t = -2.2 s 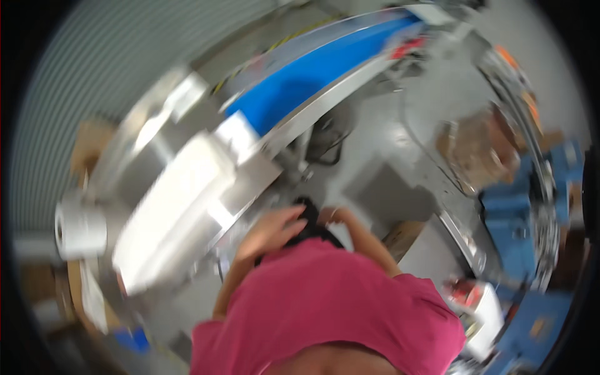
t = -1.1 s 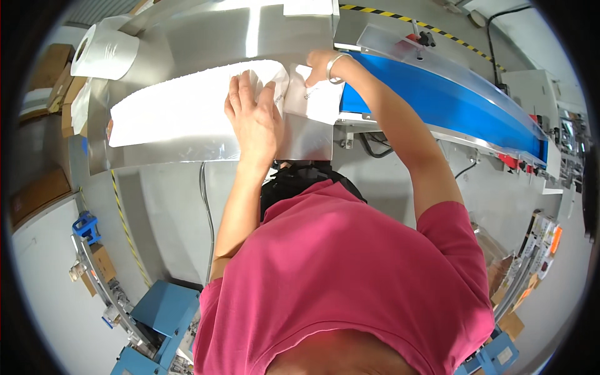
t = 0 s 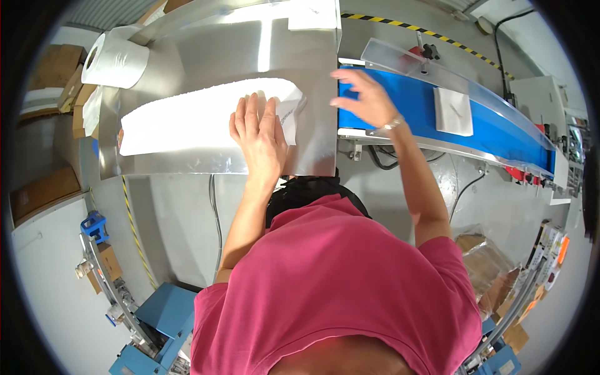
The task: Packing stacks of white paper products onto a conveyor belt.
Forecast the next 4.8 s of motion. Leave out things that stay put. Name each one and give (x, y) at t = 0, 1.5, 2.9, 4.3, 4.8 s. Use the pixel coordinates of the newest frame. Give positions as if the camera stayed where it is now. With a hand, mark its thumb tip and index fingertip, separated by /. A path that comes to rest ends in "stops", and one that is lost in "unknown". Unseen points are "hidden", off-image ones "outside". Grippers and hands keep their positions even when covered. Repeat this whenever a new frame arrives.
long stack of white napkins: (208, 117) (203, 117) (192, 119) (181, 121) (177, 123)
small white napkin bundle: hidden (432, 107) (528, 144) hidden hidden
small white napkin bundle: hidden hidden (353, 94) (532, 148) (532, 148)
small white napkin bundle: hidden hidden hidden (284, 110) (419, 101)
left hand: (273, 121)/(273, 100) (267, 115)/(267, 100) (249, 116)/(244, 102) (240, 119)/(229, 104) (238, 122)/(238, 109)
right hand: (335, 103)/(335, 77) (384, 86)/(397, 66) (372, 81)/(381, 89) (300, 98)/(303, 90) (305, 102)/(299, 73)

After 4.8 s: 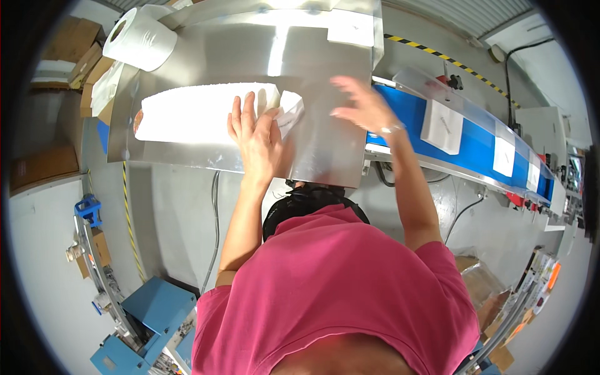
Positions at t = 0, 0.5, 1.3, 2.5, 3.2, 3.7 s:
long stack of white napkins: (208, 113) (209, 112) (202, 113) (200, 111) (197, 112) (195, 114)
small white napkin bundle: (291, 111) (378, 107) (480, 139) (480, 139) hidden hidden
small white napkin bundle: hidden hidden (310, 108) (523, 158) stops
small white napkin bundle: hidden hidden hidden (409, 114) (481, 138) (481, 138)
small white napkin bundle: hidden hidden hidden hidden (321, 109) (439, 124)
left hand: (271, 123)/(274, 110) (255, 119)/(249, 98) (252, 118)/(242, 101) (242, 117)/(241, 101) (227, 115)/(221, 98) (231, 122)/(233, 107)
right hand: (337, 113)/(334, 84) (396, 100)/(400, 108) (341, 103)/(342, 96) (417, 106)/(425, 108) (336, 97)/(345, 93) (310, 108)/(309, 82)

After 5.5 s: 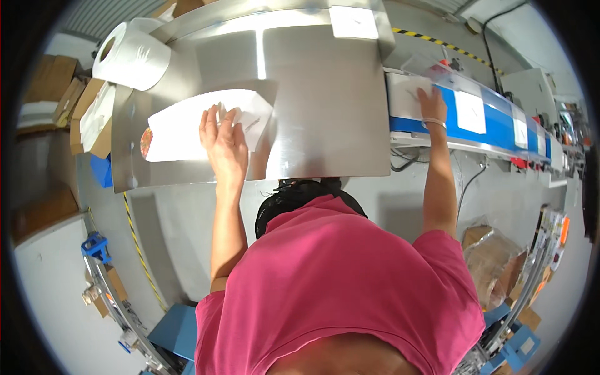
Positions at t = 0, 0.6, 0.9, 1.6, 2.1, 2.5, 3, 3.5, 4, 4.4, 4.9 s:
long stack of white napkins: (206, 125) (195, 125) (201, 126) (192, 127) (196, 127) (185, 128) (191, 127) (183, 128) (187, 129) (180, 131) (186, 129)
small white napkin bundle: (410, 97) (523, 128) (523, 128) (523, 128) (523, 128) (523, 128) (523, 128) hidden hidden hidden hidden
small white napkin bundle: hidden (260, 107) (392, 95) (472, 102) (472, 102) (472, 102) (472, 102) (472, 102) (472, 102) hidden hidden
small white napkin bundle: hidden hidden hidden (272, 97) (526, 128) stops
small white napkin bundle: hidden hidden hidden hidden hidden (217, 108) (406, 94) (477, 106) stops
small white napkin bundle: hidden hidden hidden hidden hidden hidden hidden (228, 120) (407, 94) (484, 114) (484, 114)
small white napkin bundle: hidden hidden hidden hidden hidden hidden hidden hidden hidden (195, 117) (373, 93)
left hand: (235, 128)/(233, 111) (244, 126)/(236, 116) (227, 126)/(223, 110) (226, 127)/(211, 110) (220, 131)/(219, 115) (223, 125)/(208, 108) (214, 131)/(212, 115) (226, 129)/(212, 113) (203, 133)/(200, 117) (211, 135)/(211, 120) (193, 135)/(187, 119)
right hand: (417, 90)/(431, 86) (288, 112)/(281, 97) (401, 97)/(411, 88) (295, 102)/(296, 94) (374, 89)/(387, 71) (255, 116)/(251, 98) (411, 88)/(428, 83) (253, 116)/(246, 100) (410, 84)/(426, 87) (245, 118)/(231, 99) (390, 89)/(395, 88)

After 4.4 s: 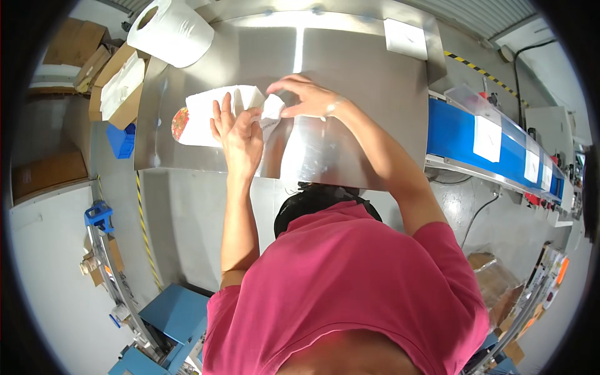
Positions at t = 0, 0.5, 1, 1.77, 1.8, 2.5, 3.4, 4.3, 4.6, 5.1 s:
long stack of white napkins: (220, 115) (237, 110) (216, 115) (231, 113) (231, 112) (201, 111) (434, 137) (459, 128) (452, 137) (447, 125)
small white napkin bundle: (272, 110) (422, 115) (539, 166) (539, 166) (539, 166) (539, 166) hidden hidden hidden hidden
small white napkin bundle: hidden hidden (262, 112) (510, 146) (510, 146) (510, 146) (510, 146) hidden hidden hidden
small white napkin bundle: hidden hidden hidden (438, 116) (445, 117) (559, 187) (559, 187) (559, 187) (559, 187) hidden
small white napkin bundle: hidden hidden hidden hidden hidden (247, 106) (454, 125) (527, 163) stops
small white napkin bundle: hidden hidden hidden hidden hidden hidden hidden (433, 139) (469, 134) (521, 157)
left hand: (253, 125)/(256, 110) (233, 122)/(229, 104) (245, 126)/(247, 112) (223, 123)/(221, 107) (225, 122)/(223, 107) (237, 125)/(232, 113) (361, 139)/(350, 109) (377, 144)/(385, 127) (362, 135)/(370, 114) (366, 141)/(376, 125)
right hand: (289, 114)/(277, 92) (430, 109)/(434, 109) (299, 111)/(292, 84) (443, 113)/(452, 115) (449, 113)/(461, 114) (262, 115)/(256, 95) (465, 120)/(466, 117) (399, 139)/(396, 122) (461, 130)/(466, 126) (413, 138)/(415, 112)

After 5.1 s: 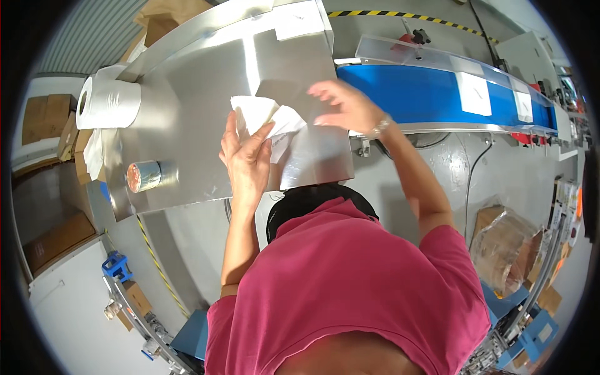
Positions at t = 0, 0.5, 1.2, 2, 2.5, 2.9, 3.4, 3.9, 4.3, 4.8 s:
long stack of white napkins: (253, 114) (250, 123) (221, 124) (354, 97) (448, 109) (470, 95) (524, 154) (524, 154) hidden hidden
small white napkin bundle: (286, 122) (400, 91) (484, 99) (484, 99) hidden hidden hidden hidden hidden hidden
small white napkin bundle: hidden hidden (206, 143) (557, 128) (557, 128) (557, 128) hidden hidden hidden hidden
small white napkin bundle: hidden hidden hidden (452, 93) (535, 122) (535, 122) (535, 122) hidden hidden hidden
metal can with beige top: hidden hidden hidden hidden hidden (379, 371) (379, 371) (379, 371) (385, 358) (380, 363)
left hand: (267, 144)/(269, 125) (253, 139)/(245, 119) (257, 141)/(256, 124) (289, 125)/(302, 116) (386, 88)/(391, 76) (357, 114)/(360, 95) (350, 162)/(355, 158) (367, 277)/(375, 273) (410, 316)/(417, 308) (415, 330)/(414, 321)
right hand: (322, 120)/(317, 92) (411, 84)/(414, 77) (285, 120)/(271, 98) (458, 84)/(472, 82) (413, 92)/(404, 89) (471, 87)/(480, 88) (389, 173)/(407, 172) (369, 346)/(376, 351) (387, 343)/(389, 353) (373, 346)/(386, 355)

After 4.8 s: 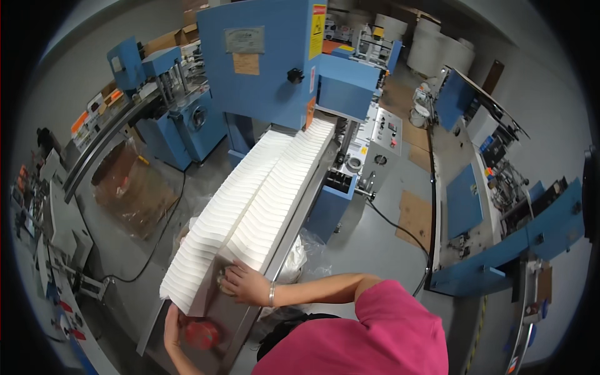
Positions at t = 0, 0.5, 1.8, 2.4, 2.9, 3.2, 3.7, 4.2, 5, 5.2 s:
long ridged row of white napkins: (214, 225) (205, 243) (209, 246) (213, 245) (213, 243) (211, 244) (205, 251) (173, 320) (178, 318) (179, 316)
left hand: (172, 306)/(179, 300) (176, 286)/(180, 281) (183, 286)/(176, 285) (178, 287)/(172, 289) (178, 287)/(173, 289) (179, 287)/(173, 288) (177, 289)/(169, 287) (147, 354)/(153, 349) (158, 348)/(156, 341) (162, 352)/(155, 344)
right hand: (236, 303)/(221, 281) (246, 263)/(235, 254) (228, 264)/(216, 252) (241, 175)/(243, 173) (244, 175)/(245, 173) (243, 182)/(246, 180) (230, 198)/(240, 195) (185, 275)/(195, 268) (191, 289)/(204, 277) (190, 289)/(196, 277)

